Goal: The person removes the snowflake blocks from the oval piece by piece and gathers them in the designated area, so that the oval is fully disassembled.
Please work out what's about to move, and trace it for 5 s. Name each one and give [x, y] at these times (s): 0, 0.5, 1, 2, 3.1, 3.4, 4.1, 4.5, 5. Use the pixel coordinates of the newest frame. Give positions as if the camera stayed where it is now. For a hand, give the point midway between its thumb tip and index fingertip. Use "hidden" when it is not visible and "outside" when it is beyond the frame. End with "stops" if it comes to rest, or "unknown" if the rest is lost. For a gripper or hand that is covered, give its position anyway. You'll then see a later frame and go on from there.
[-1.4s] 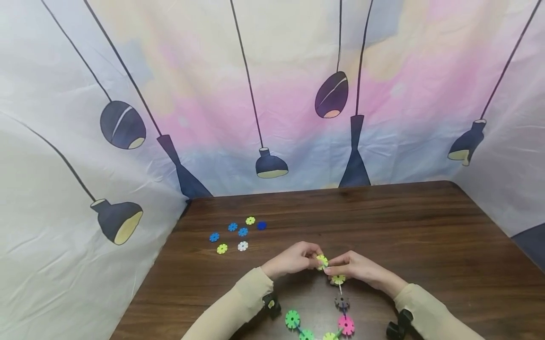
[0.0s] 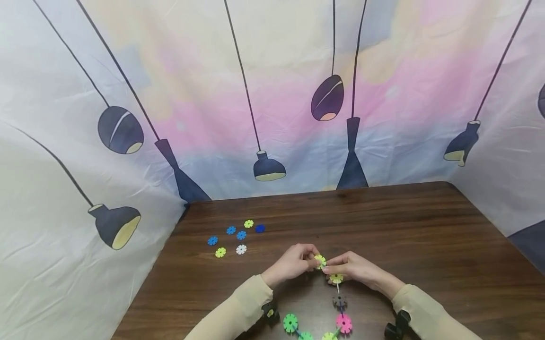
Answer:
yellow snowflake block: [320, 262] [319, 264] [318, 264] [261, 227] [227, 256] stops
left hand: [313, 264] [312, 267] [312, 266] [254, 227] [220, 255] [219, 256] [246, 260] [280, 290] [294, 314]

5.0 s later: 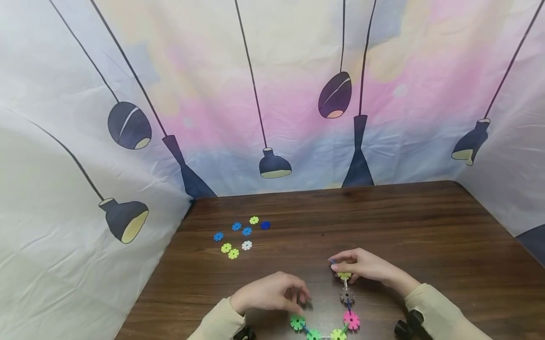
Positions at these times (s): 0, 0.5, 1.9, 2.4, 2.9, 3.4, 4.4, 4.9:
multicolored snowflake block chain: [351, 320] [351, 316] [356, 311] [357, 314] [353, 310] stops
blue snowflake block: [333, 262] [337, 261] [325, 264] [325, 265] [325, 259] [298, 236] [256, 216] [262, 226]
yellow snowflake block: [344, 274] [344, 267] [333, 268] [333, 270] [334, 265] stops
white snowflake block: [346, 285] [346, 281] [339, 278] [339, 280] [338, 276] stops
left hand: [301, 310] [304, 289] [322, 268] [321, 271] [320, 264] [296, 240] [248, 216] [254, 226]

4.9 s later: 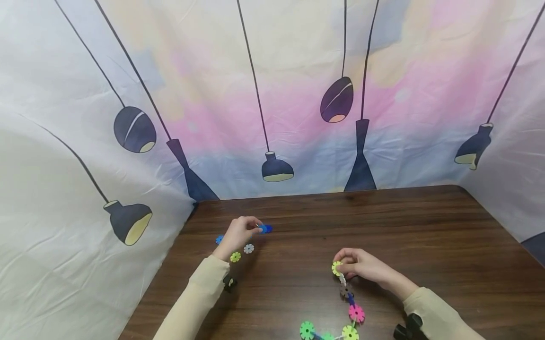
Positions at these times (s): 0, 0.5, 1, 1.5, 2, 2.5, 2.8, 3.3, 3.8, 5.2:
blue snowflake block: [264, 229] [266, 240] stops
yellow snowflake block: [337, 268] [337, 268] [337, 269] [337, 269] [335, 269] [333, 270] [333, 270] [334, 270] [333, 269] [323, 256]
left hand: [256, 229] [259, 238] [257, 238] [257, 238] [271, 241] [310, 256] [323, 267] [326, 271] [324, 271] [316, 265]
right hand: [328, 267] [328, 268] [328, 269] [328, 268] [327, 268] [330, 269] [330, 269] [329, 268] [330, 281] [328, 278]

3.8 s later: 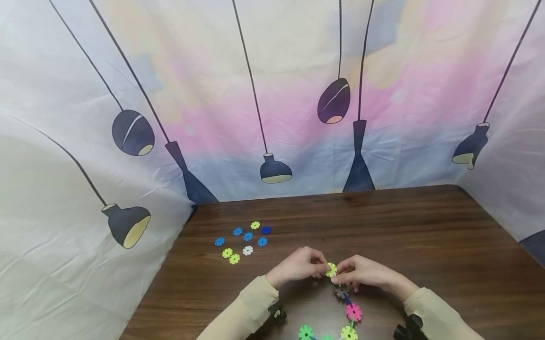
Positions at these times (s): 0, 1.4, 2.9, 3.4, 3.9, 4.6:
multicolored snowflake block chain: [353, 312] [353, 312] [357, 304] [359, 301] [362, 301] [362, 291]
yellow snowflake block: [331, 270] [321, 257] [216, 228] [203, 246] [205, 260] [207, 262]
white snowflake block: [336, 280] [334, 278] [342, 270] [344, 269] [347, 262] [347, 252]
left hand: [323, 272] [315, 265] [208, 230] [193, 246] [196, 259] [196, 263]
right hand: [328, 281] [326, 278] [333, 270] [336, 272] [340, 266] [344, 258]

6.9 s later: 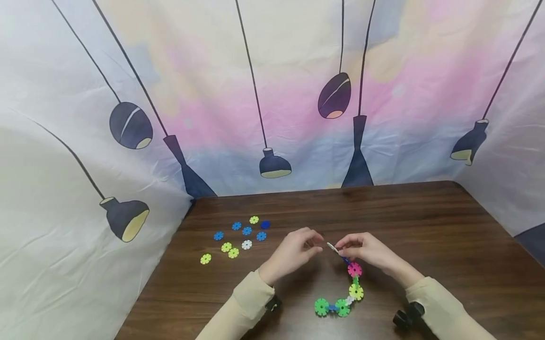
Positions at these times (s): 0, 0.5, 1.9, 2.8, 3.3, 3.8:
multicolored snowflake block chain: [356, 282] [354, 284] [367, 284] stops
left hand: [316, 247] [323, 252] [325, 262] [325, 258] stops

